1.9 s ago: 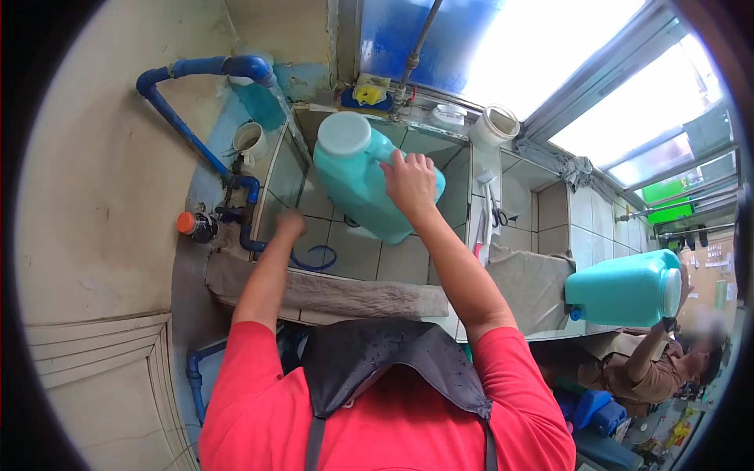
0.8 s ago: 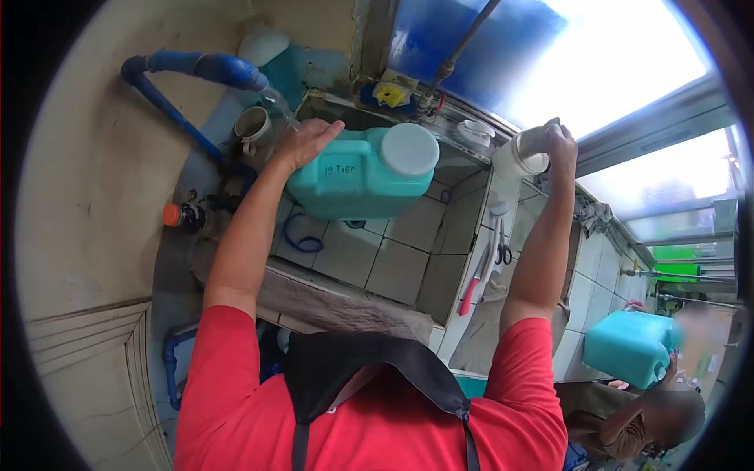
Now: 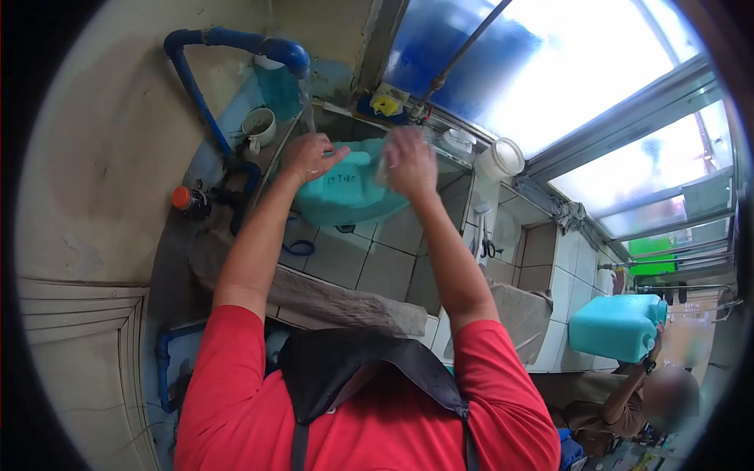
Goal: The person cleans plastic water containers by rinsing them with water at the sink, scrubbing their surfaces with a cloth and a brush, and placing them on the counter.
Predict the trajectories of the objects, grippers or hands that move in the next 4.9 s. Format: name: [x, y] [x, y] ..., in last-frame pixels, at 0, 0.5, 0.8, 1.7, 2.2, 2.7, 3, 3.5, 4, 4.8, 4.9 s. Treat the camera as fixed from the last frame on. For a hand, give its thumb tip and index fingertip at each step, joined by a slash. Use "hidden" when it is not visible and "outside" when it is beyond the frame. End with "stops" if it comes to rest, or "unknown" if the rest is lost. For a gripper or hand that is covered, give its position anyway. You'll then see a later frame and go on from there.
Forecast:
teal plastic water container: [351, 186] [360, 189] [364, 194] [357, 190] [362, 188] [367, 197] [355, 188] [344, 185] [371, 195] [359, 215] [364, 216]
round white screw lid: [407, 158] [418, 162] [422, 168] [413, 167] [426, 165] [410, 187] [362, 195] [289, 209] [313, 214] [283, 236] [283, 233]
small grayish scrubbing cloth: [386, 168] [379, 184] [383, 178] [356, 171] [400, 156] [378, 159] [362, 162] [333, 167] [368, 209] [395, 196] [399, 194]
left hand: [346, 151]/[329, 153] [347, 152]/[327, 155] [350, 152]/[332, 154] [342, 128]/[340, 136] [344, 131]/[344, 129] [347, 123]/[344, 110] [322, 138]/[309, 129] [315, 171]/[316, 159] [337, 164]/[330, 166] [308, 192]/[309, 185] [308, 190]/[309, 181]
right hand: [382, 152]/[392, 132] [380, 155]/[387, 158] [392, 150]/[398, 158] [349, 175]/[354, 146] [380, 175]/[401, 148] [342, 164]/[350, 153] [340, 154]/[345, 150] [314, 174]/[329, 147] [370, 212]/[387, 193] [426, 235]/[414, 238] [436, 230]/[420, 229]

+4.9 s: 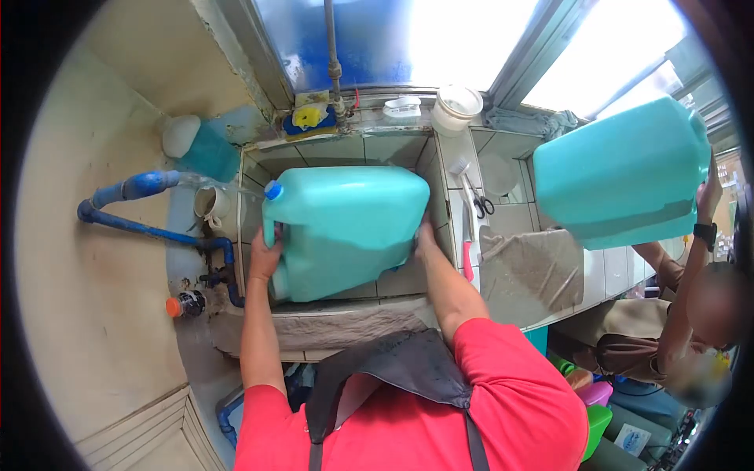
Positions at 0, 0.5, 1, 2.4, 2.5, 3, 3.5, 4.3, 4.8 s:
teal plastic water container: [345, 230] [333, 208] [315, 215] [311, 211] [312, 215] [292, 232] [316, 215] [345, 210] [335, 229]
round white screw lid: [278, 283] [264, 250] [249, 208] hidden hidden [267, 157] [250, 184] [293, 158] [265, 194]
small grayish scrubbing cloth: [358, 201] [371, 185] hidden hidden hidden hidden [334, 243] [327, 176] [355, 179]
left hand: [279, 235]/[276, 227] [282, 233]/[281, 219] [299, 194]/[299, 174] [276, 168]/[267, 167] [276, 166]/[268, 163] [279, 207]/[263, 199] [272, 226]/[270, 225] [295, 222]/[291, 209] [276, 252]/[271, 237]
right hand: [426, 207]/[411, 211] [370, 181]/[367, 163] [337, 174]/[342, 152] [331, 226]/[318, 213] [321, 209]/[310, 199] [252, 196]/[263, 187] [329, 249]/[336, 216] [326, 188]/[338, 160] [411, 212]/[401, 220]

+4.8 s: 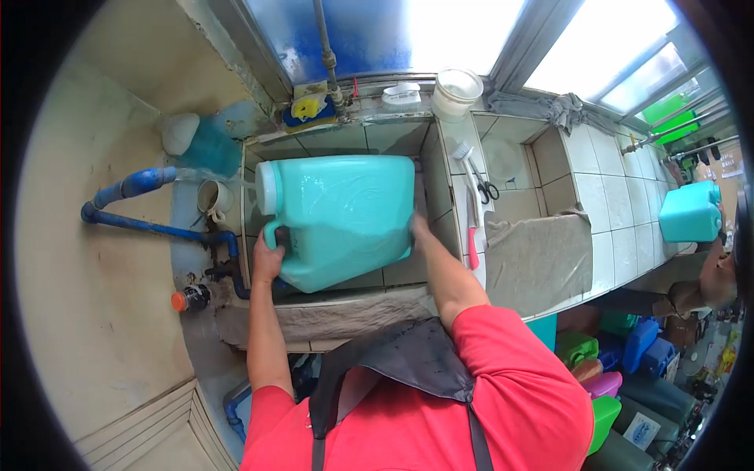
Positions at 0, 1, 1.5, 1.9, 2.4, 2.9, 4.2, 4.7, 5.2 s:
teal plastic water container: [339, 219] [346, 232] [351, 203] [306, 198] [302, 199] [313, 211] [322, 212] stops
round white screw lid: [267, 187] [309, 273] [309, 215] [338, 167] [342, 144] [343, 194] [297, 272] [289, 267] [284, 266]
small grayish scrubbing cloth: [356, 167] [402, 171] [412, 112] [449, 63] [305, 174] hidden [369, 220] [360, 226] hidden
left hand: [280, 244]/[275, 229] [290, 271]/[292, 261] [277, 230]/[278, 223] [261, 181]/[257, 164] [262, 185]/[257, 170] [265, 168]/[265, 149] [275, 230]/[262, 212] [270, 223]/[263, 210] [277, 216]/[275, 213]
right hand: [416, 199]/[406, 208] [402, 175]/[404, 165] [414, 114]/[417, 111] [449, 58]/[458, 53] [303, 171]/[302, 147] [263, 162]/[278, 155] [367, 212]/[382, 217] [352, 224]/[368, 210] [363, 196]/[375, 177]

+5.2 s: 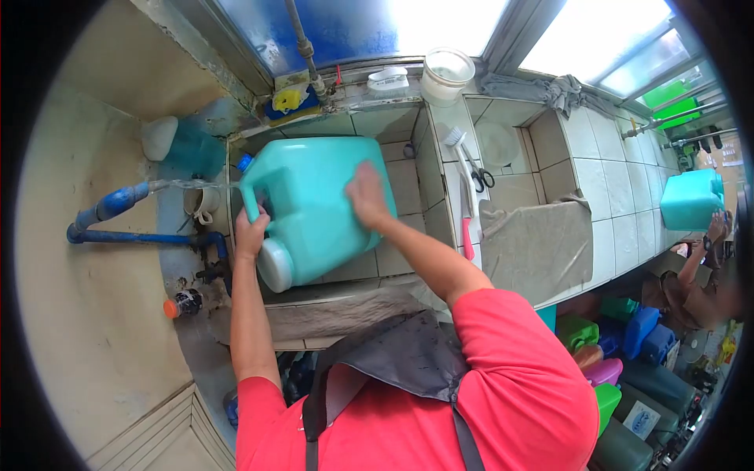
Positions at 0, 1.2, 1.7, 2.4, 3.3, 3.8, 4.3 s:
teal plastic water container: [313, 206] [292, 201] [298, 225] [288, 241] [299, 229] [297, 233] [294, 224]
round white screw lid: [273, 265] [334, 199] [324, 152] hidden [242, 192] [243, 200] [245, 184]
left hand: [264, 214]/[261, 211] [262, 164]/[248, 151] [277, 198]/[256, 185] [259, 205]/[248, 177] [255, 199]/[244, 157] [256, 189]/[226, 161] [251, 213]/[239, 158]
right hand: [351, 187]/[363, 167] [276, 145]/[285, 138] [162, 181]/[171, 205] [286, 225]/[290, 200] [278, 227]/[289, 210] [281, 226]/[289, 208] [284, 215]/[295, 199]

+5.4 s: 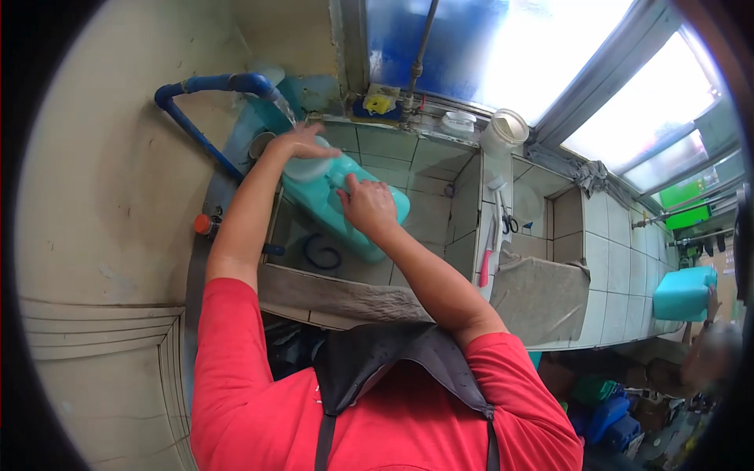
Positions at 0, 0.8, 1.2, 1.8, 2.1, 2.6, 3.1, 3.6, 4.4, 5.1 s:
teal plastic water container: [344, 203] [347, 199] [349, 196] [349, 196] [346, 197] [344, 201] [344, 206] [360, 198] [331, 204] [332, 206]
round white screw lid: [306, 161] [322, 148] [323, 147] [321, 147] [324, 146] [322, 132] [324, 139] [447, 151] [528, 277] [528, 277]
white long-handled brush: [497, 208] [497, 208] [497, 208] [497, 208] [497, 208] [497, 208] [497, 208] [498, 205] [499, 201] [354, 153]
left hand: [337, 153]/[314, 134] [335, 166]/[323, 124] [341, 150]/[322, 112] [333, 134]/[299, 134] [340, 159]/[324, 125] [327, 115]/[312, 107] [306, 136]/[306, 124] [343, 149]/[322, 118] [338, 156]/[309, 125] [333, 187]/[287, 168]

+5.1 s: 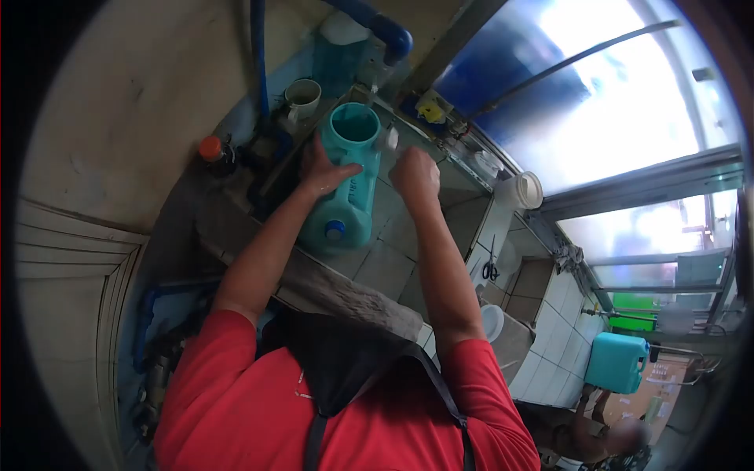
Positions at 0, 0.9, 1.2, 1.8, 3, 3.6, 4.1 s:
teal plastic water container: [344, 186] [347, 198] [342, 171] [346, 170] [439, 222] stops
white long-handled brush: [398, 150] [349, 131] [440, 158] [484, 260] [480, 268] stops
thin blue plastic ring: [319, 227] [319, 227] [319, 227] [319, 227] [319, 227] [347, 220] [363, 215]
left hand: [358, 169]/[317, 127] [364, 169]/[322, 135] [354, 156]/[346, 128] [379, 132]/[363, 131] [460, 166]/[455, 162] [299, 230]/[305, 209] [350, 214]/[361, 213]
right hand: [403, 168]/[400, 166] [349, 126]/[347, 122] [450, 182]/[449, 172] [480, 266]/[488, 263] [448, 234]/[462, 224] [451, 233]/[467, 227] [452, 231]/[468, 227]

